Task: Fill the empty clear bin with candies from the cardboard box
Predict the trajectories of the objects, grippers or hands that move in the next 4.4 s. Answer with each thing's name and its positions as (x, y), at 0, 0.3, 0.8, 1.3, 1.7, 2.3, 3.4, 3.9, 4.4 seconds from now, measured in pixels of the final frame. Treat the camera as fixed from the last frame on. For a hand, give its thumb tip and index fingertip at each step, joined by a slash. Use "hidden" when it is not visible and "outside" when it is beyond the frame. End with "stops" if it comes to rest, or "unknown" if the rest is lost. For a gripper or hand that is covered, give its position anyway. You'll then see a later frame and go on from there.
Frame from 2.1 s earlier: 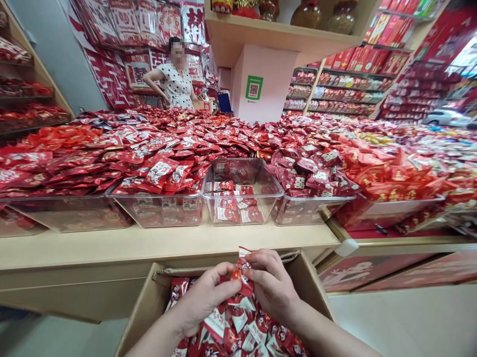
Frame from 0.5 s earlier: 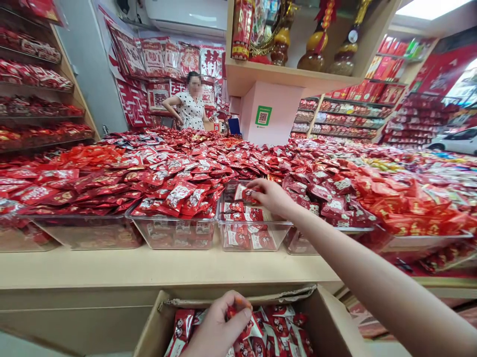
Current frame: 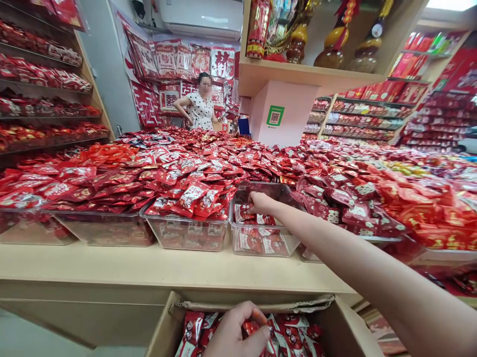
red and white candy packet: (251, 328) (251, 325) (258, 303) (266, 299) (256, 309) (273, 316) hidden hidden hidden
red and white candy packet: hidden hidden (242, 338) (248, 348) (247, 319) (245, 320) hidden hidden hidden
left hand: (265, 329)/(267, 326) (260, 333)/(265, 323) (258, 304)/(248, 278) (268, 309)/(256, 282) (269, 320)/(259, 280) (267, 326)/(258, 283) (257, 320)/(266, 315) stops
right hand: (250, 213)/(249, 204) (248, 206)/(250, 205) (272, 301)/(272, 290) (285, 299)/(285, 305) (271, 323)/(267, 295) (275, 325)/(275, 316) unknown

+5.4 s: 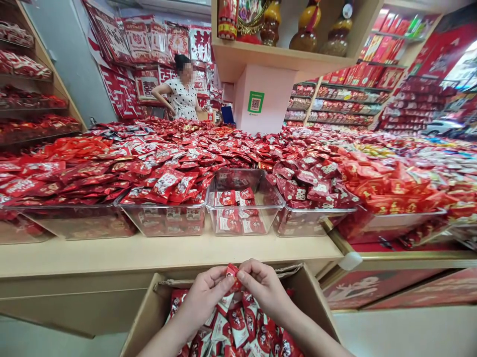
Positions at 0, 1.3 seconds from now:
left hand: (235, 277)/(241, 266) (230, 275)/(233, 273)
right hand: (239, 273)/(242, 282) (240, 276)/(241, 264)

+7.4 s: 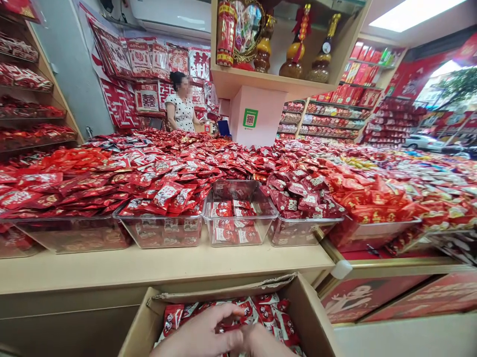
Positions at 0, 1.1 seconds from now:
left hand: (240, 341)/(246, 315) (242, 294)/(248, 294)
right hand: outside (251, 296)/(245, 297)

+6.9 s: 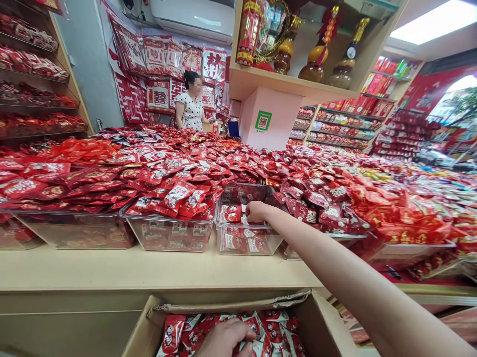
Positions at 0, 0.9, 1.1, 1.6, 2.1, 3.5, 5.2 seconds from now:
red and white candy packet: (245, 213) (257, 219) (257, 219) (257, 219) hidden hidden hidden
red and white candy packet: hidden (240, 299) (237, 299) (235, 307) (255, 213) (250, 218) hidden
red and white candy packet: hidden hidden hidden (235, 329) (228, 310) (227, 297) (259, 217)
right hand: (245, 217)/(247, 218) (243, 300)/(247, 308) (243, 309)/(243, 304) (238, 317)/(247, 322) (260, 218)/(256, 220) (245, 235)/(241, 231) (253, 223)/(255, 221)

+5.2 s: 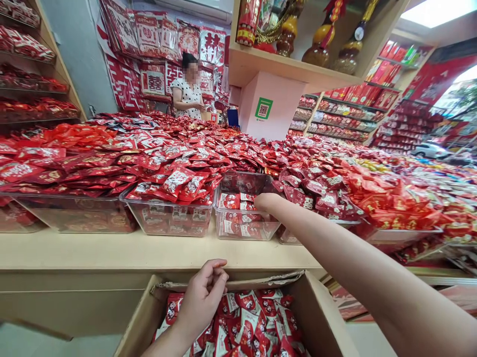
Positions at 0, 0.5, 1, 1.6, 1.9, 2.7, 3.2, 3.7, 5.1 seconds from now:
left hand: (225, 274)/(227, 266) (227, 277)/(230, 270) (227, 279)/(231, 275) (232, 335)/(247, 322) outside/(247, 308) (249, 298)/(246, 288) (244, 287)/(246, 277) (247, 294)/(241, 270) (241, 293)/(243, 276)
right hand: (250, 210)/(252, 209) (262, 212)/(258, 207) (254, 198)/(257, 198) (250, 347)/(240, 339) (252, 350)/(248, 342) (260, 293)/(260, 296) (262, 309)/(257, 304) (260, 292)/(265, 305) (264, 295)/(265, 288)

